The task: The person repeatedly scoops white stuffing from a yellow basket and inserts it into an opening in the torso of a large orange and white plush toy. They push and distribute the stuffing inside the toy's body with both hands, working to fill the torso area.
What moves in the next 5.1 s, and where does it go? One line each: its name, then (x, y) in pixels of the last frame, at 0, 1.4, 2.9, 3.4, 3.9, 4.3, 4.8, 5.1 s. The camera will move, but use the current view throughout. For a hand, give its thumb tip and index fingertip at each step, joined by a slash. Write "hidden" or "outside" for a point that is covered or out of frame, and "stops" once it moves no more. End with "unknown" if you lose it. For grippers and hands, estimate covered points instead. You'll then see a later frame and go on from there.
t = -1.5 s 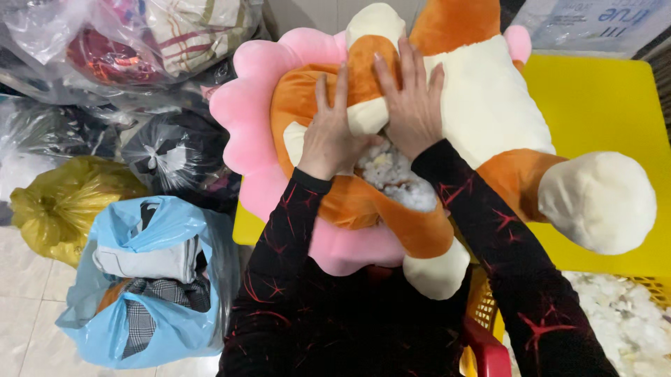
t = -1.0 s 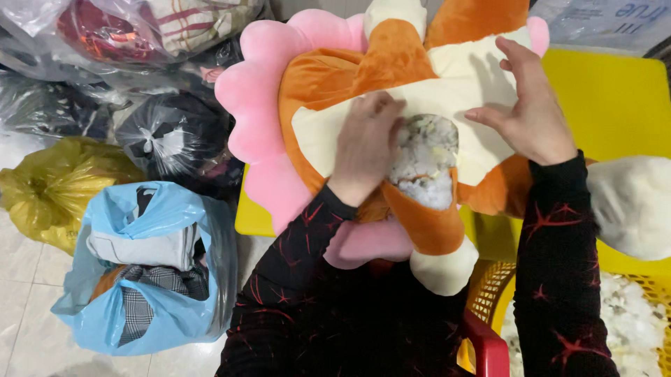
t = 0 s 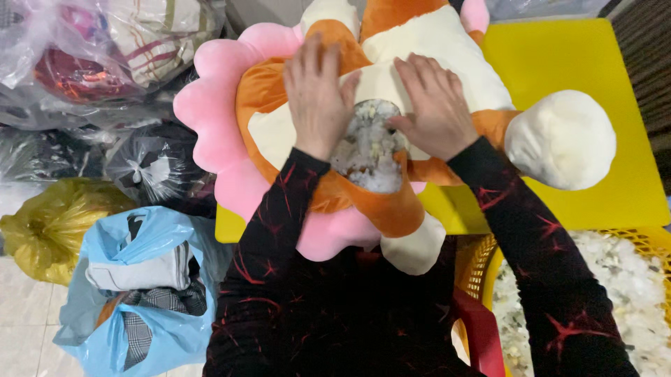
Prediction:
orange and white plush lion with pink mane: (377, 110) (371, 104) (384, 118) stops
left hand: (355, 77)/(332, 48) (302, 96)/(268, 77) (379, 116)/(380, 57) (400, 106)/(369, 61) (378, 90)/(385, 50) (378, 91)/(379, 63) (388, 70)/(389, 60) (385, 102)/(391, 60)
right hand: (392, 122)/(400, 62) (380, 103)/(375, 42) (426, 73)/(435, 48) (409, 85)/(427, 51) (411, 90)/(426, 57) (408, 99)/(420, 67) (408, 95)/(422, 65) (408, 93)/(420, 64)

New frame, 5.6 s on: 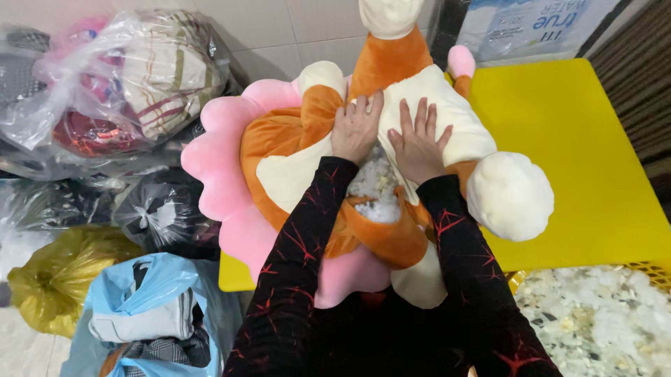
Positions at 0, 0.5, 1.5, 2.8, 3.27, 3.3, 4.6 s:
orange and white plush lion with pink mane: (372, 155) (369, 152) (372, 145) (369, 140) (365, 135) (365, 135) (382, 153)
left hand: (372, 115)/(376, 88) (368, 153)/(371, 95) (369, 98)/(369, 88) (366, 144)/(343, 83) (348, 119)/(326, 88) (347, 119)/(324, 88) (351, 139)/(339, 103)
right hand: (391, 132)/(406, 102) (393, 131)/(406, 100) (390, 130)/(400, 96) (375, 114)/(370, 89) (367, 130)/(358, 77) (366, 138)/(355, 77) (434, 223)/(431, 175)

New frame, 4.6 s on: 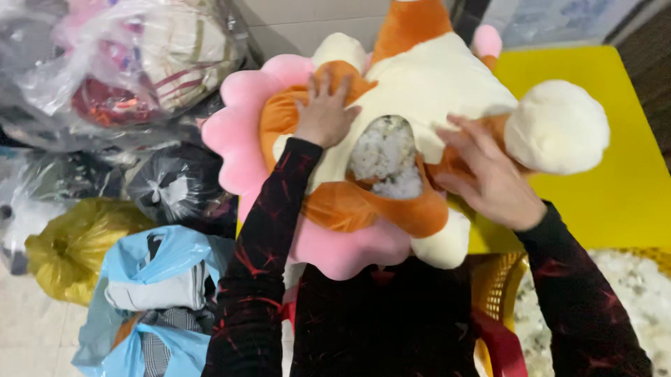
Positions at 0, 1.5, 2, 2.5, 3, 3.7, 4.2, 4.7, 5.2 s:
handful of white stuffing: hidden (585, 325) outside (653, 251) (398, 132) (393, 140) (385, 133) hidden hidden
left hand: (358, 109)/(347, 73) (559, 321)/(568, 292) (583, 363)/(591, 303) (552, 224)/(581, 225) (382, 164)/(365, 103) (386, 165)/(379, 156) (384, 161)/(383, 147) (391, 144)/(378, 116) (386, 160)/(392, 132)
right hand: (443, 183)/(441, 135) (572, 325)/(592, 326) (654, 359)/(662, 358) (635, 271)/outside (406, 152)/(418, 96) (404, 138)/(402, 118) (407, 129)/(402, 111) (396, 109)/(384, 74) (414, 147)/(410, 122)

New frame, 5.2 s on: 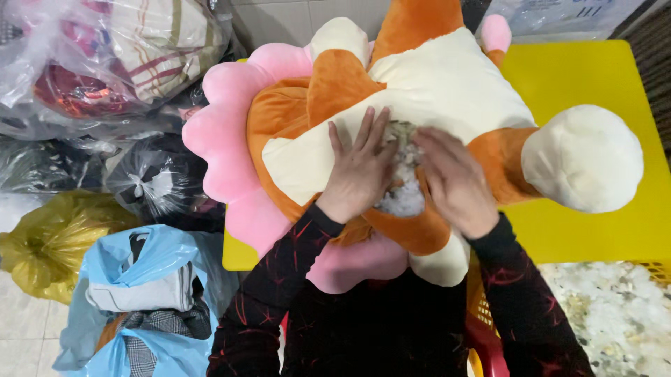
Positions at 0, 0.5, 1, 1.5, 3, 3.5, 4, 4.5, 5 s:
orange and white plush lion with pink mane: (393, 131) (387, 129) (391, 137) (385, 122) (392, 136) (388, 129) (374, 117) (381, 120) (388, 125)
left hand: (389, 170)/(396, 139) (348, 157)/(345, 111) (353, 162)/(352, 127) (396, 160)/(411, 132) (392, 178)/(405, 147) (388, 129)/(370, 88) (393, 141)/(360, 106) (358, 122)/(336, 104) (376, 127)/(378, 103)
right hand: (420, 161)/(417, 133) (379, 177)/(382, 155) (395, 172)/(386, 138) (422, 129)/(427, 113) (419, 190)/(436, 149) (380, 151)/(372, 133) (381, 134)/(391, 130) (383, 137)/(375, 127) (438, 130)/(431, 107)

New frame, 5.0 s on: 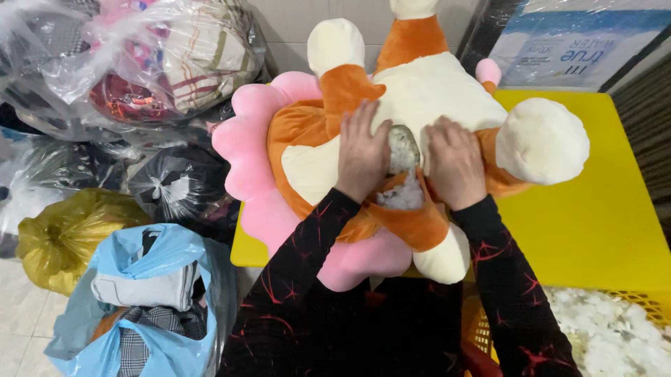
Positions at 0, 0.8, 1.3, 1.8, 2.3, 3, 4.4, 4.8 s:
left hand: (383, 143)/(386, 123) (398, 150)/(393, 148) (408, 168)/(400, 155) (392, 144)/(387, 133) (376, 164)/(368, 145) (385, 165)/(378, 139) (344, 84)/(324, 86) (350, 106)/(333, 102)
right hand: (435, 150)/(430, 130) (464, 173)/(459, 146) (469, 158)/(466, 135) (428, 156)/(432, 129) (451, 157)/(441, 138) (437, 158)/(430, 137) (434, 72)/(442, 62) (413, 125)/(412, 124)

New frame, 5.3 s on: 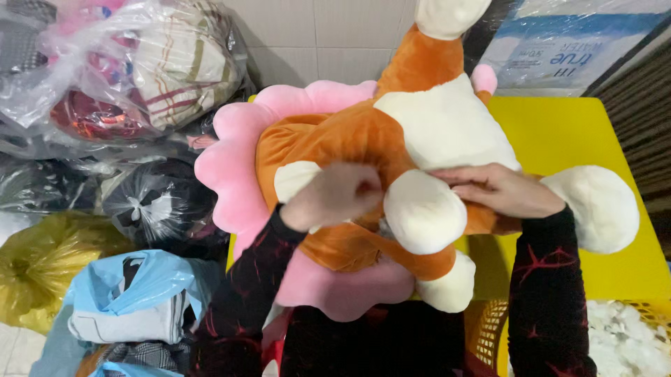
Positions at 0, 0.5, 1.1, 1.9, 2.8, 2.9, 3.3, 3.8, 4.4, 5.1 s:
orange and white plush lion with pink mane: (393, 173) (399, 176) (390, 178) (386, 174) (381, 187) (389, 185) (393, 181) (393, 187) stops
left hand: (373, 191)/(371, 182) (401, 140)/(358, 100) (396, 136)/(383, 114) (432, 80)/(390, 29) (416, 97)/(412, 78) (416, 97)/(419, 75) (432, 89)/(413, 11) (415, 65)/(423, 60) (434, 118)/(418, 65) (431, 82)/(397, 71)
right hand: (450, 195)/(427, 178) (442, 109)/(478, 56) (438, 137)/(445, 118) (429, 121)/(456, 110) (425, 113)/(458, 22) (419, 93)/(409, 40) (449, 74)/(453, 60) (438, 79)/(450, 51) (436, 122)/(460, 64) (432, 97)/(472, 72)

